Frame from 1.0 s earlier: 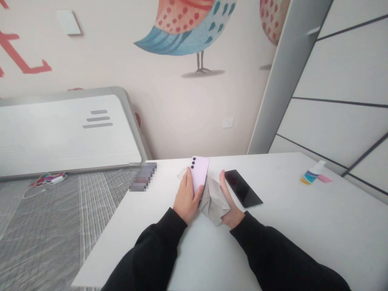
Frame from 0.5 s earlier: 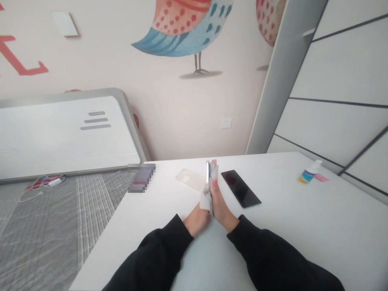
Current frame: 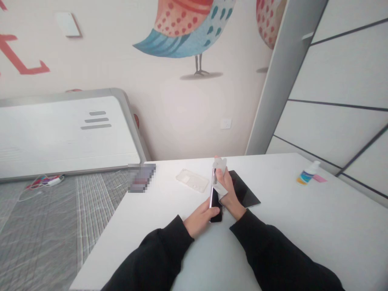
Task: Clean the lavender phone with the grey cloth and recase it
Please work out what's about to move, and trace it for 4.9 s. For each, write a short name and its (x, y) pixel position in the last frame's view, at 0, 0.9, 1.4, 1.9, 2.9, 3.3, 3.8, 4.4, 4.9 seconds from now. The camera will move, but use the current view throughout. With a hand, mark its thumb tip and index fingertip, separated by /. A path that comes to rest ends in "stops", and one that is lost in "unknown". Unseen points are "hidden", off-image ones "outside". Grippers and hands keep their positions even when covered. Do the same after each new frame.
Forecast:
lavender smartphone: (215, 198) (215, 204) (211, 201) (209, 203) (202, 189) (209, 193) (208, 198) (208, 197) (205, 192)
grey cleaning cloth: (220, 176) (216, 178) (211, 181) (214, 185) (209, 179) (211, 176) (209, 181) (210, 180) (211, 176)
left hand: (219, 207)/(224, 199) (219, 202)/(221, 210) (212, 195)/(219, 206) (210, 191)/(218, 206) (199, 182)/(207, 196) (206, 185)/(213, 195) (208, 187)/(210, 199) (205, 187)/(208, 199) (202, 185)/(200, 199)
right hand: (216, 168)/(213, 159) (224, 165)/(212, 166) (210, 170)/(205, 166) (208, 169)/(211, 180) (206, 171)/(205, 173) (212, 165)/(213, 177) (203, 178)/(209, 176) (204, 176)/(211, 179) (213, 167)/(207, 171)

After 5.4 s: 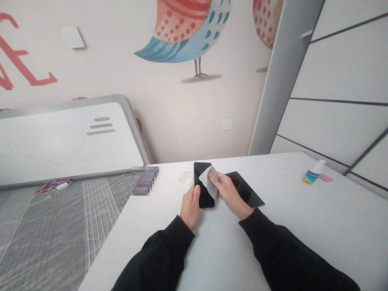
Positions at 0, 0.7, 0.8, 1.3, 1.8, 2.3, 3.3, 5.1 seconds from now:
lavender smartphone: (204, 185) (210, 189) (206, 187) (210, 189) (206, 187) (205, 186) (209, 190) (200, 188)
grey cleaning cloth: (210, 181) (215, 183) (210, 182) (215, 183) (212, 183) (212, 180) (216, 174) hidden
left hand: (200, 183)/(204, 192) (210, 188)/(211, 198) (206, 186)/(210, 194) (209, 187)/(211, 198) (204, 184)/(205, 191) (201, 183)/(197, 171) (211, 191)/(213, 189) (193, 182)/(190, 167)
right hand: (207, 174)/(206, 179) (214, 170)/(211, 181) (207, 176)/(205, 176) (214, 169)/(210, 178) (207, 175)/(205, 176) (213, 170)/(203, 173) (210, 173)/(210, 168) unknown

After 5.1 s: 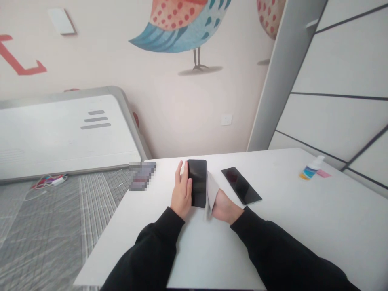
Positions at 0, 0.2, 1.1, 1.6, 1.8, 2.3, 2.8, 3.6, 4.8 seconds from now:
lavender smartphone: (197, 184) (195, 189) (199, 180) (191, 182) (189, 182) (180, 180) (200, 176) (194, 215) (163, 221)
grey cleaning cloth: hidden (204, 198) (207, 198) (202, 198) (201, 197) (203, 195) (197, 192) (209, 171) (215, 166)
clear phone case: (182, 173) (182, 173) (182, 173) (182, 173) (182, 173) (182, 173) (182, 173) (182, 173) (194, 204)
left hand: (190, 178)/(187, 162) (195, 181)/(194, 168) (205, 188)/(197, 166) (187, 172)/(198, 171) (181, 172)/(198, 170) (170, 173)/(182, 166) (192, 179)/(204, 176) (185, 195)/(202, 195) (165, 216)/(167, 204)

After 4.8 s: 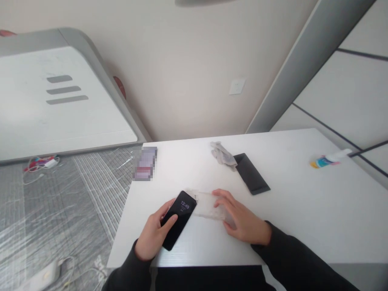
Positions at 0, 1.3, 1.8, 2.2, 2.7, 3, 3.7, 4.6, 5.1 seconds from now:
lavender smartphone: (178, 219) (206, 208) (198, 209) (197, 211) (199, 210) (202, 212) (203, 212) (202, 212) (198, 205)
clear phone case: (209, 205) (225, 202) (226, 204) (220, 205) (220, 205) (203, 213) (202, 213) (204, 212) (228, 203)
left hand: (180, 215)/(178, 200) (209, 217)/(205, 193) (191, 219)/(181, 186) (180, 225)/(182, 198) (182, 229)/(183, 199) (185, 231)/(185, 200) (185, 226)/(187, 201) (190, 232)/(185, 198) (185, 219)/(172, 187)
right hand: (228, 221)/(214, 210) (222, 220)/(206, 186) (222, 221)/(207, 187) (221, 220)/(210, 194) (222, 222)/(210, 193) (222, 222)/(210, 194) (221, 221)/(209, 193) (220, 222)/(212, 197) (222, 221)/(209, 185)

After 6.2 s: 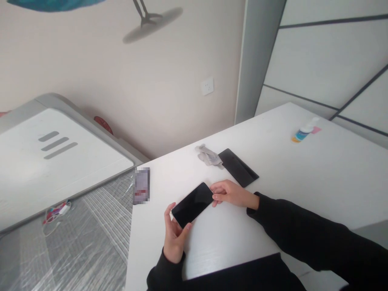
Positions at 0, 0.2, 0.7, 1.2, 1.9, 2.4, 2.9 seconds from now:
lavender smartphone: (192, 205) (194, 207) (198, 210) (197, 207) (194, 215) (191, 215) (191, 215)
grey cleaning cloth: (209, 156) (209, 156) (203, 157) (190, 221) (196, 195) (192, 204) (194, 202)
left hand: (190, 222)/(174, 204) (192, 223)/(177, 206) (194, 230)/(181, 214) (197, 229)/(182, 217) (197, 230)/(181, 216) stops
right hand: (209, 198)/(206, 198) (210, 198)/(207, 198) (209, 162)/(203, 157) (197, 243)/(185, 220) (193, 240)/(191, 204) (191, 255)/(187, 210) (196, 248)/(190, 208)

